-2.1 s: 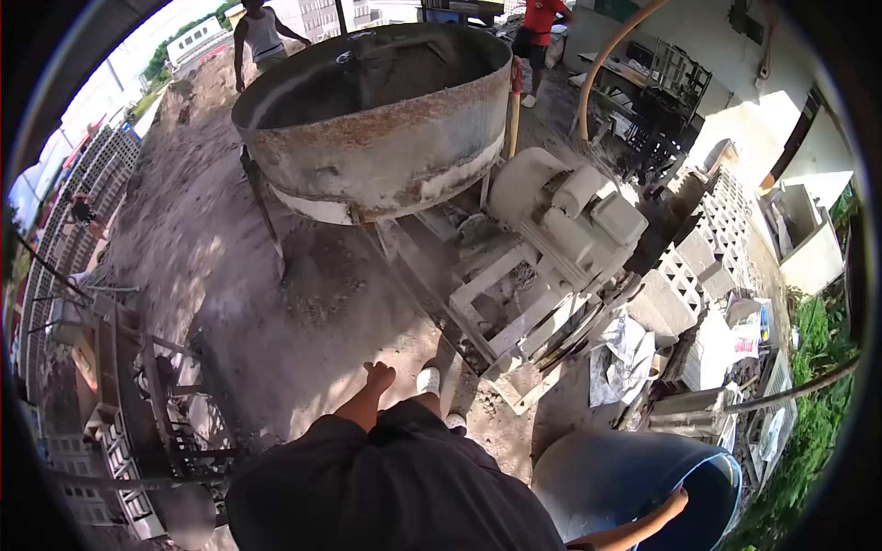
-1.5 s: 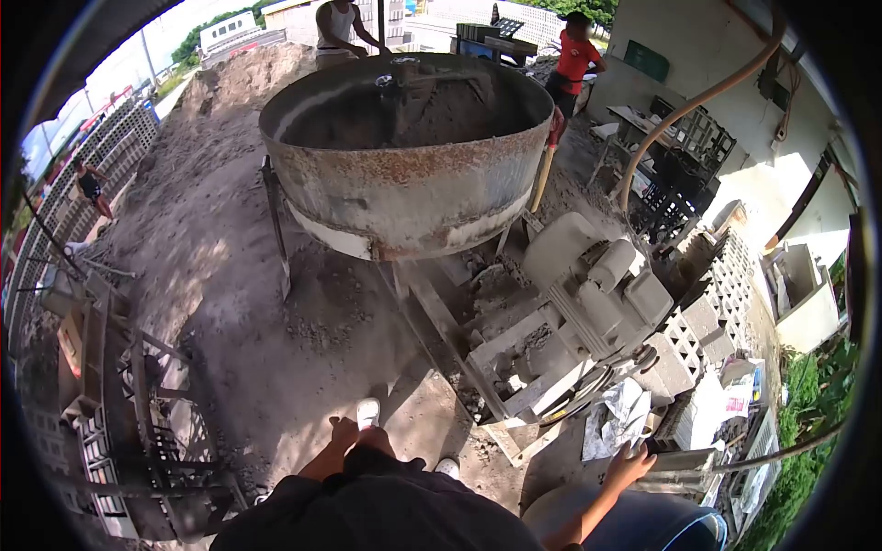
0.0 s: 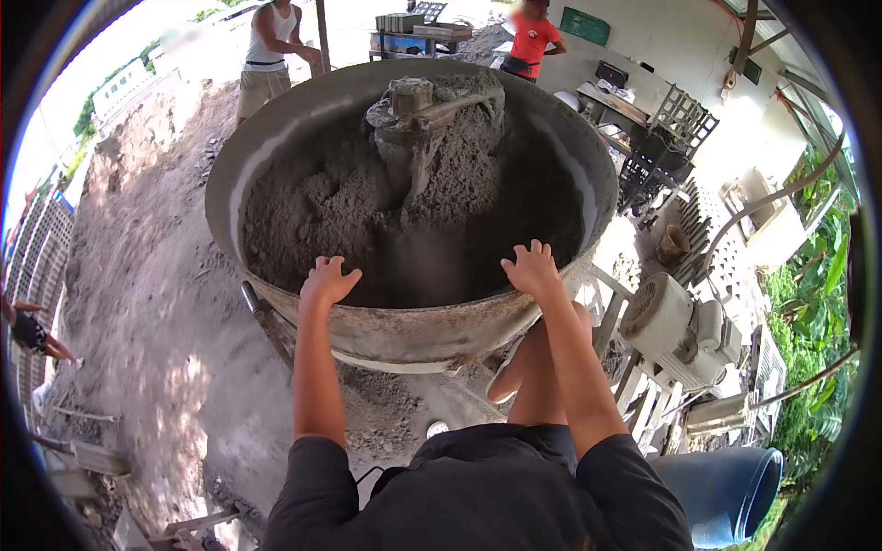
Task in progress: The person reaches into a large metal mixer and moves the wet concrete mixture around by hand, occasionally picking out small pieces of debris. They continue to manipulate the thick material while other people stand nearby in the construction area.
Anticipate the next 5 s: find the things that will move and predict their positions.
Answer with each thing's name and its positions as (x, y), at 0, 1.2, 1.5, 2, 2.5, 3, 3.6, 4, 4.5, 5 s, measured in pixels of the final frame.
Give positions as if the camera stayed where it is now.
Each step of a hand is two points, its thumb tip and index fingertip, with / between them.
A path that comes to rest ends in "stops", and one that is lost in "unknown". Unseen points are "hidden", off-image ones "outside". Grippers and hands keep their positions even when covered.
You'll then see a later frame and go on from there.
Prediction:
left hand: (357, 273)/(339, 261) (358, 257)/(353, 240) (425, 178)/(430, 164) (442, 247)/(441, 243) (434, 269)/(435, 264) (432, 267)/(430, 266) stops
right hand: (505, 263)/(520, 253) (480, 252)/(480, 241) (424, 223)/(427, 214) (441, 290)/(442, 277) (445, 300)/(441, 290) (443, 294)/(437, 284) (442, 294)/(443, 287) stops

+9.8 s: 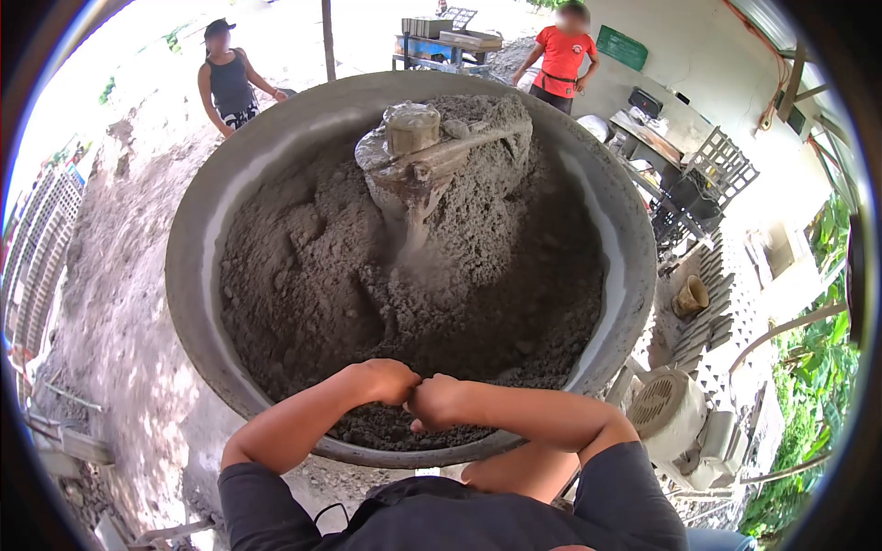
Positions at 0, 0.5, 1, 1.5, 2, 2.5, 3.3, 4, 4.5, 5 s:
right hand: (416, 431)/(421, 414) (416, 423)/(422, 408) (415, 425)/(421, 409) (413, 425)/(419, 410) (415, 427)/(420, 410) (413, 427)/(414, 409) (416, 430)/(421, 415) (418, 431)/(421, 415) (418, 434)/(424, 418) (568, 489)/(537, 448)

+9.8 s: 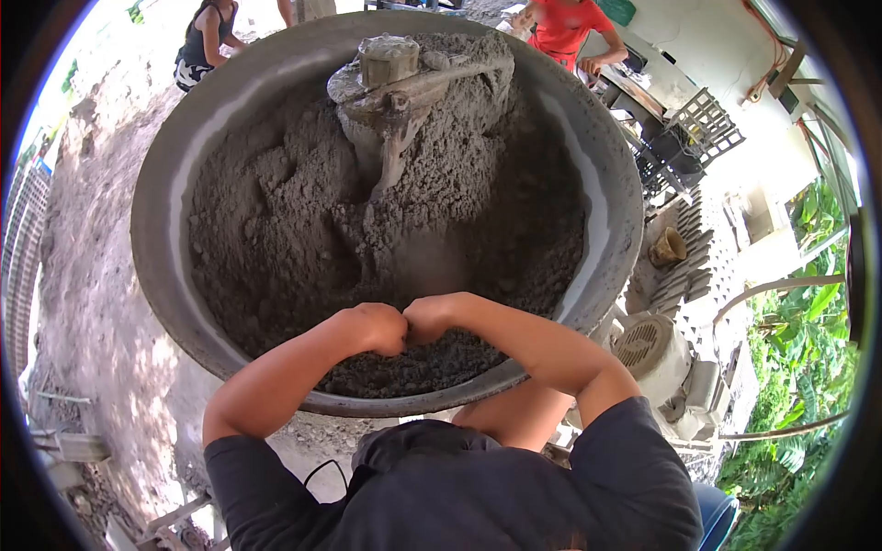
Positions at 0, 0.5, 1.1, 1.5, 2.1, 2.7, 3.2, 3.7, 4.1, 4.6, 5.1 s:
right hand: (405, 348)/(412, 339) (409, 332)/(411, 325) (411, 326)/(416, 321) (409, 324)/(412, 318) (410, 331)/(412, 325) (410, 337)/(415, 329) (405, 345)/(410, 333) stops

